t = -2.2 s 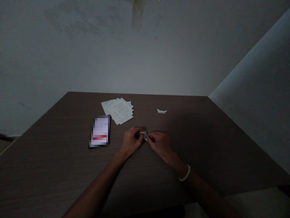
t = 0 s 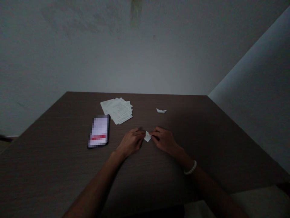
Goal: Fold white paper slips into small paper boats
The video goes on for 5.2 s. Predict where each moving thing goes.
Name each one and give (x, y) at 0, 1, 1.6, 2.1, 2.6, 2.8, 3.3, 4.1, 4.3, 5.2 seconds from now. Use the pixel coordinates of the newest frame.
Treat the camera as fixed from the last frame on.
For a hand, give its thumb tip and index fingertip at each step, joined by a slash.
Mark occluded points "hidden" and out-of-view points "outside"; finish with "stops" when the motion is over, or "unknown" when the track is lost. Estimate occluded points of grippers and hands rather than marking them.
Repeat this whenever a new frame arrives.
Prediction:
right hand: (152, 136)/(149, 134) (151, 135)/(150, 135) (151, 133)/(150, 133) (150, 132)/(150, 132) (150, 132)/(151, 132) (151, 133)/(151, 132) (151, 133)/(151, 132) (153, 133)/(153, 133) (154, 133)/(154, 133) (151, 142)/(150, 142)

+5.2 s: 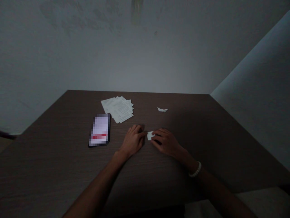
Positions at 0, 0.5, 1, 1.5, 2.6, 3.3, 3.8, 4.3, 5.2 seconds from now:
left hand: (143, 137)/(149, 134) (142, 139)/(149, 137) (143, 139)/(149, 136) (143, 139)/(149, 136) (145, 143)/(152, 140) (146, 142)/(152, 140) (146, 143)/(153, 137) stops
right hand: (152, 141)/(151, 141) (152, 137)/(150, 137) (155, 140)/(148, 139) (158, 142)/(150, 141) (159, 146)/(151, 141) (159, 144)/(154, 137) (159, 140)/(154, 138) (159, 141)/(153, 136) (159, 141)/(153, 133)

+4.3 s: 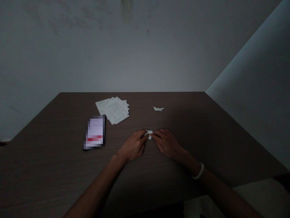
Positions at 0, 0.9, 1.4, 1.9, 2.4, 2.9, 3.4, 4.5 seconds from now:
small folded white paper slip: (150, 134) (149, 134) (150, 134) (148, 134) (147, 139) stops
left hand: (144, 143)/(151, 136) (145, 143)/(150, 135) (146, 142)/(151, 136) (147, 141)/(151, 137) (145, 136)/(147, 135) (147, 137)/(147, 138) (145, 135)/(146, 137) (144, 134)/(145, 137)
right hand: (156, 140)/(150, 136) (156, 141)/(150, 133) (156, 137)/(153, 131) (152, 136)/(152, 134) (148, 136)/(149, 139) stops

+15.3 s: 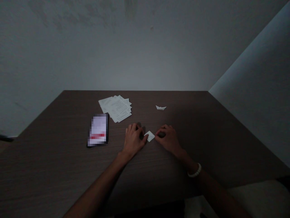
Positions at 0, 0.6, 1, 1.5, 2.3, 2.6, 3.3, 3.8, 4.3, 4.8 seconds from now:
left hand: (147, 135)/(144, 135) (151, 141)/(153, 139) (151, 142)/(148, 144) (151, 140)/(148, 138) (150, 140)/(149, 139) (149, 142)/(153, 132) (148, 137)/(149, 136) (150, 140)/(151, 139) (150, 141)/(151, 143) (148, 138)/(148, 140)
right hand: (156, 136)/(156, 135) (155, 133)/(156, 133) (154, 134)/(156, 133) (154, 138)/(155, 134) (154, 143)/(155, 139) (156, 139)/(157, 139) stops

